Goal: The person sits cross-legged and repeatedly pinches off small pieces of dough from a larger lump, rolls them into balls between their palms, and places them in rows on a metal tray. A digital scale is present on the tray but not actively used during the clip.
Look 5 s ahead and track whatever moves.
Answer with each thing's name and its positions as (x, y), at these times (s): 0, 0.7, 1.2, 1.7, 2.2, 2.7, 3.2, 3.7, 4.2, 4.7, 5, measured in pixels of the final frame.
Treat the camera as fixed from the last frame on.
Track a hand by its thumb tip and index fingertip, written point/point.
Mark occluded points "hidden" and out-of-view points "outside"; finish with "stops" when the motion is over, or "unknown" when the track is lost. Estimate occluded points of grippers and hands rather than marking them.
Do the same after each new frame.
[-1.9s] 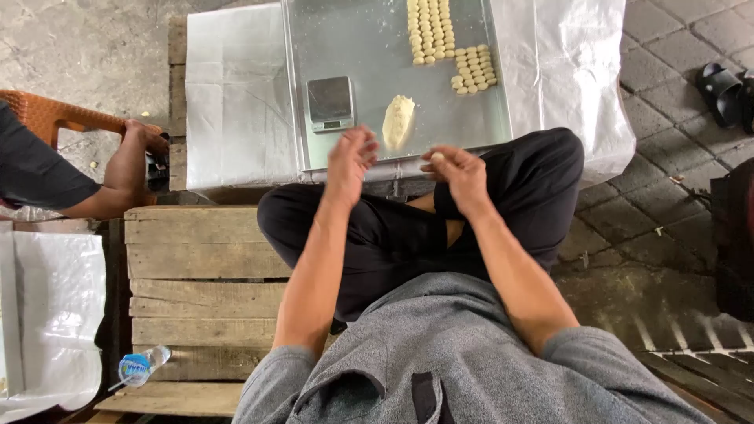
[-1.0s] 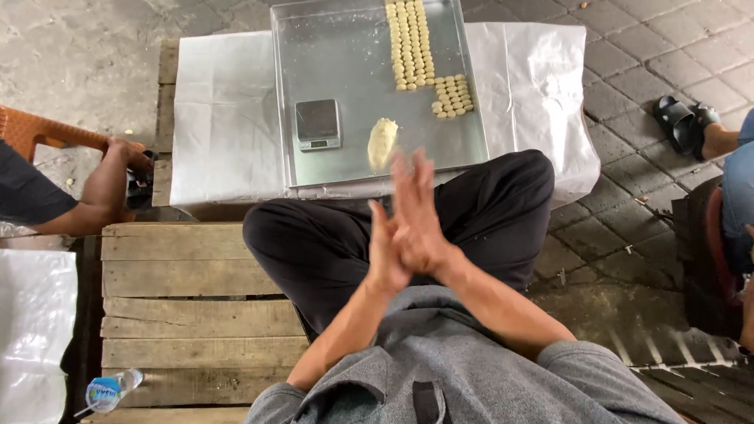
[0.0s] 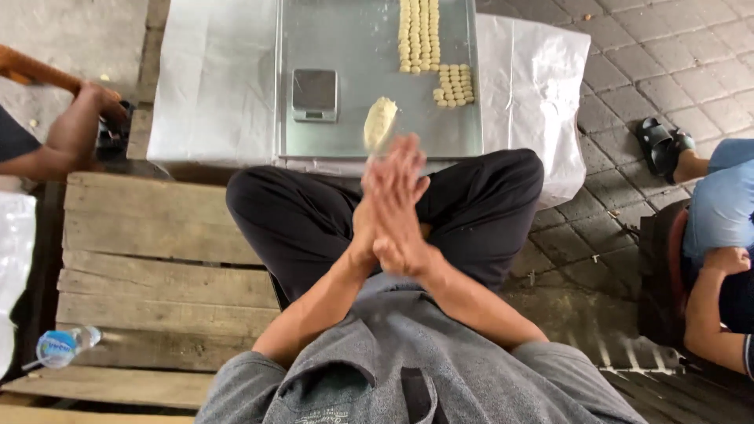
left hand: (374, 194)/(402, 187) (366, 224)/(361, 168) (339, 217)/(346, 160) (351, 180)/(393, 145) (362, 176)/(395, 137) (430, 205)/(428, 162) (380, 168)/(402, 151) (391, 174)/(402, 154) (384, 171)/(399, 173) (359, 166)/(397, 148) (379, 177)/(393, 163)
right hand: (401, 169)/(407, 130) (345, 205)/(354, 157) (312, 262)/(316, 190) (318, 262)/(316, 186) (335, 250)/(333, 169) (341, 240)/(345, 157) (398, 216)/(401, 136) (418, 192)/(420, 129) (395, 165)/(412, 120) (383, 200)/(391, 180) (400, 191)/(407, 179)

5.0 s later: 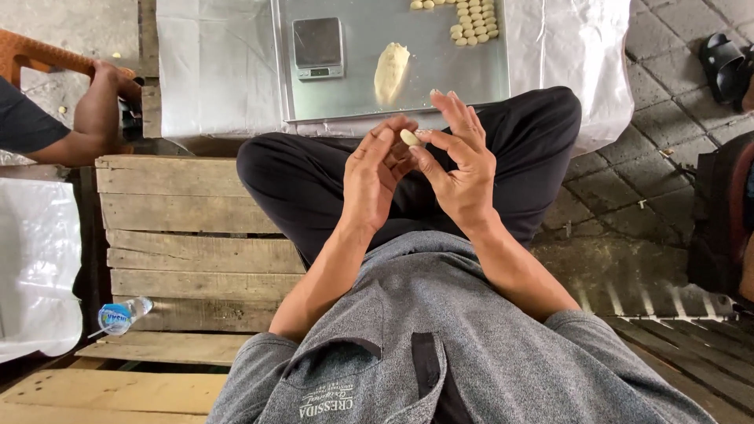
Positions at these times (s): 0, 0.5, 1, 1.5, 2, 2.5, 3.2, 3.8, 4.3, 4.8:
large dough lump: (391, 72) (391, 72) (391, 72) (391, 72) (391, 72) (391, 72) (380, 59) (376, 56) stops
small dough piece: (410, 138) (411, 139) (412, 143) (413, 142) (431, 128) (483, 29) hidden hidden hidden hidden
left hand: (384, 135)/(400, 117) (402, 142)/(403, 124) (413, 145)/(410, 131) (413, 145)/(409, 133) (401, 127)/(397, 122) (368, 33)/(371, 33) (384, 47)/(382, 46) (383, 49)/(380, 51) (394, 77)/(379, 43) (388, 90)/(391, 45)
right hand: (409, 148)/(416, 134) (410, 150)/(418, 133) (411, 151)/(417, 135) (412, 149)/(418, 135) (428, 134)/(433, 121) (480, 27)/(480, 20) (455, 21)/(453, 18) (461, 15)/(451, 13) (419, 35)/(418, 30) (396, 52)/(394, 55)

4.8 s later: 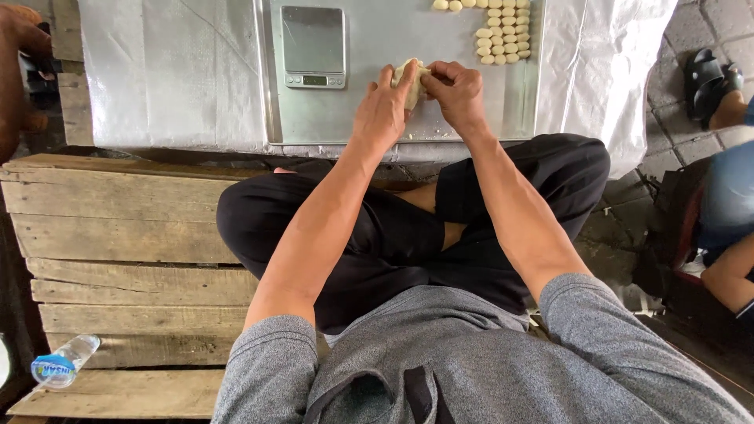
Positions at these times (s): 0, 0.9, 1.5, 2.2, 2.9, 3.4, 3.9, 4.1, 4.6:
large dough lump: (409, 84) (421, 95) (399, 95) stops
left hand: (401, 110)/(412, 59) (388, 105)/(424, 71) (445, 116)/(444, 98) (271, 76)/(281, 59) (405, 64)/(403, 77) (451, 95)/(446, 102) (457, 105)/(450, 96) (454, 102)/(447, 95) (455, 92)/(446, 99)
right hand: (421, 75)/(419, 78) (449, 113)/(433, 94) (448, 109)/(449, 100) (449, 107)/(446, 102) (445, 106)/(447, 99) (451, 108)/(454, 97) stops

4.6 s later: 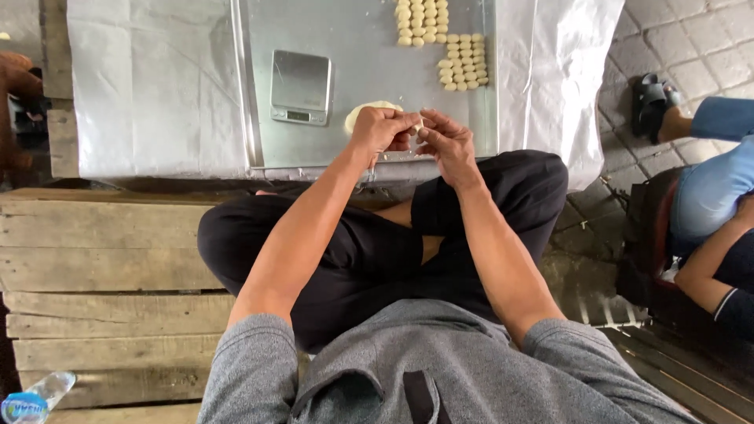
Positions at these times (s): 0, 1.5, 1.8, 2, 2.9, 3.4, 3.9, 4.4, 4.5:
left hand: (420, 117)/(413, 123) (413, 105)/(452, 104) (415, 119)/(439, 91) (372, 151)/(391, 69) (354, 96)/(410, 68) (370, 155)/(389, 101) (395, 114)/(422, 78) (403, 121)/(422, 83) (407, 119)/(427, 88)
right hand: (417, 130)/(421, 119) (433, 95)/(447, 34) (388, 126)/(397, 47) (396, 115)/(408, 28) (375, 127)/(397, 49) (387, 158)/(403, 82) (411, 142)/(424, 66) (431, 120)/(442, 62) (432, 117)/(442, 61)

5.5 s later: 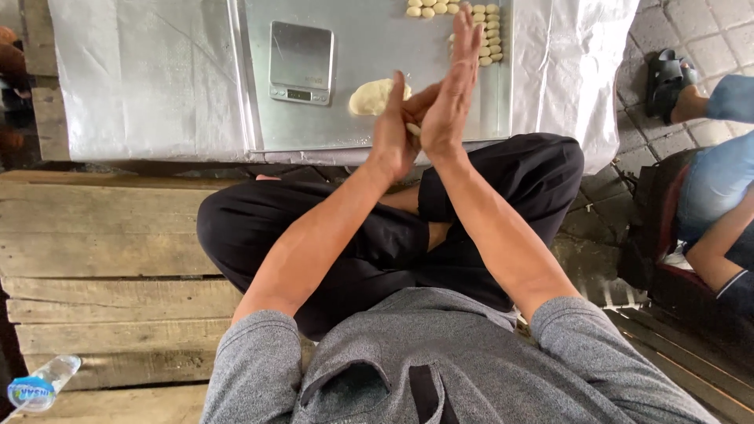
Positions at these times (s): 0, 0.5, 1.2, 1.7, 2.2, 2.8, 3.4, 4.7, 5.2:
large dough lump: (373, 98) (373, 98) (373, 98) (393, 93) (398, 106) (366, 101) (377, 97) stops
small dough piece: (413, 128) (413, 97) (459, 28) (453, 30) (453, 30) (453, 30) (453, 30) hidden hidden
small dough piece: hidden hidden hidden hidden hidden (429, 97) (311, 66) (419, 221) (449, 286)
left hand: (399, 75)/(449, 83) (377, 62)/(408, 57) (377, 51)/(402, 56) (394, 96)/(391, 65) (389, 108)/(397, 93) (412, 102)/(405, 68) (313, 73)/(310, 55) (424, 227)/(417, 214) (454, 299)/(457, 284)
right hand: (460, 70)/(459, 19) (414, 100)/(416, 86) (452, 28)/(455, 29) (437, 79)/(436, 74) (406, 101)/(405, 94) (434, 109)/(432, 95) (451, 105)/(440, 94) (425, 233)/(426, 217) (451, 288)/(446, 281)

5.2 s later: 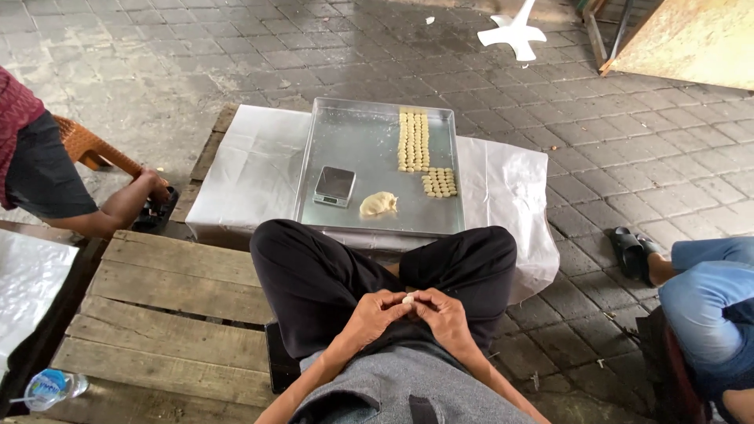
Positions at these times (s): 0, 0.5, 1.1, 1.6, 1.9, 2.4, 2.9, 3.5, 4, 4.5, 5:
left hand: (409, 301)/(415, 299) (409, 299)/(411, 302) (417, 305)/(418, 292) (421, 302)/(426, 304) (418, 299)/(424, 291) (432, 241)/(443, 235) (416, 173)/(433, 179) (366, 165)/(402, 163) (367, 161)/(400, 158) (380, 162)/(401, 177) (368, 180)/(373, 155)
right hand: (412, 304)/(408, 299) (414, 307)/(418, 300) (413, 317)/(417, 300) (422, 313)/(428, 307) (413, 313)/(423, 291) (430, 223)/(434, 187) (408, 159)/(427, 125) (371, 184)/(387, 154) (364, 189)/(375, 156) (370, 188)/(372, 153) (380, 168)/(391, 143)

